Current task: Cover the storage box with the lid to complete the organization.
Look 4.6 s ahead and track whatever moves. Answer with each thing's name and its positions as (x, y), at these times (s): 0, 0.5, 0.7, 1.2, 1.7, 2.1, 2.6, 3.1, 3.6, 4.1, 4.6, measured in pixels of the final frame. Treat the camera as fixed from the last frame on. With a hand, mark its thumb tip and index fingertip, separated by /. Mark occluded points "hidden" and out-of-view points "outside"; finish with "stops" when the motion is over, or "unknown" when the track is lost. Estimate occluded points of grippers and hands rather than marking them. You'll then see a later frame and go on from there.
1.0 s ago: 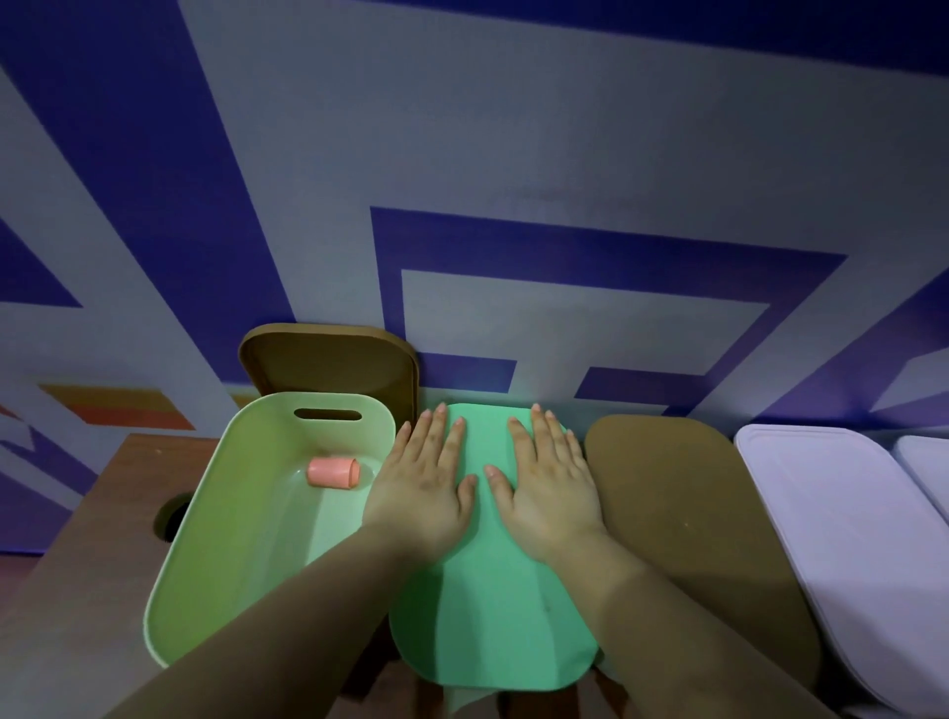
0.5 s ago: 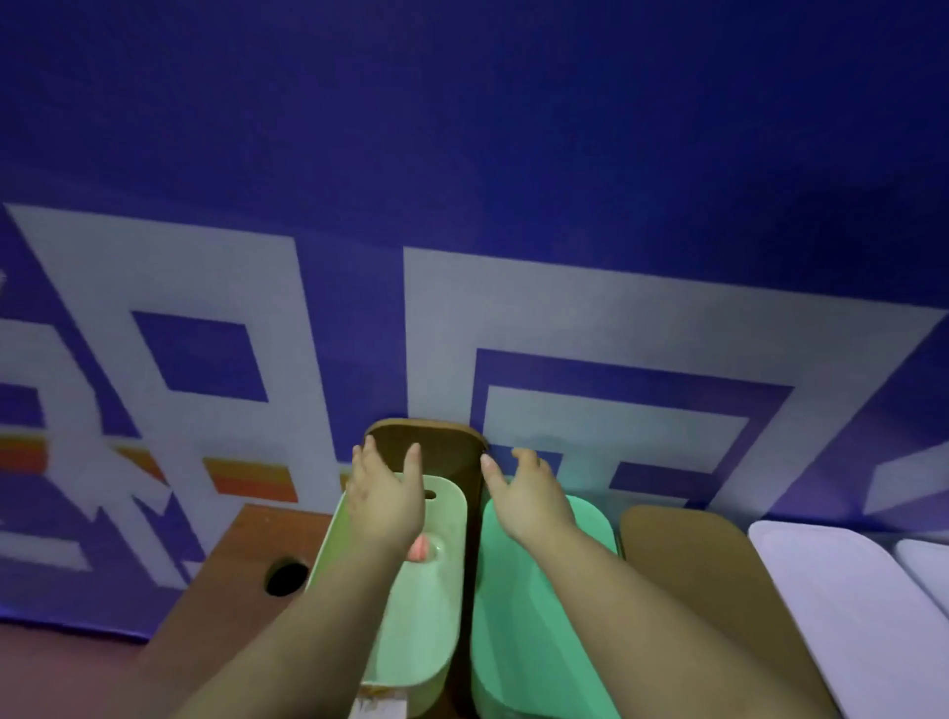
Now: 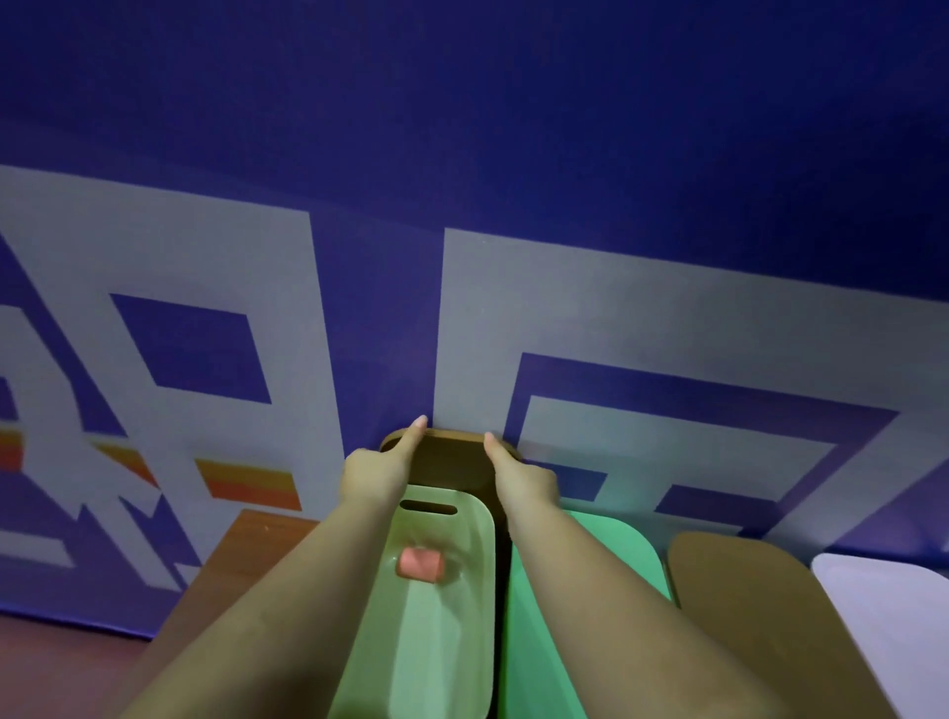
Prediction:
brown plastic lid: (449, 468) (450, 449) (453, 435) (418, 539) (410, 611) stops
left hand: (418, 416)/(391, 455) (415, 381)/(375, 417) (415, 354)/(376, 385) (359, 518)/(346, 526) (333, 678)/(328, 605) (328, 689)/(326, 607) (385, 657)/(350, 582) (380, 679)/(350, 579) (393, 567)/(390, 504) (418, 546)/(398, 483) (413, 548)/(397, 486)
right hand: (491, 431)/(517, 470) (495, 394)/(526, 432) (507, 371)/(546, 391) (479, 545)/(516, 556) (429, 707)/(492, 620) (429, 714)/(487, 627) (398, 687)/(450, 597) (393, 687)/(447, 599) (437, 569)/(459, 528) (424, 542)/(458, 494) (422, 542)/(456, 495)

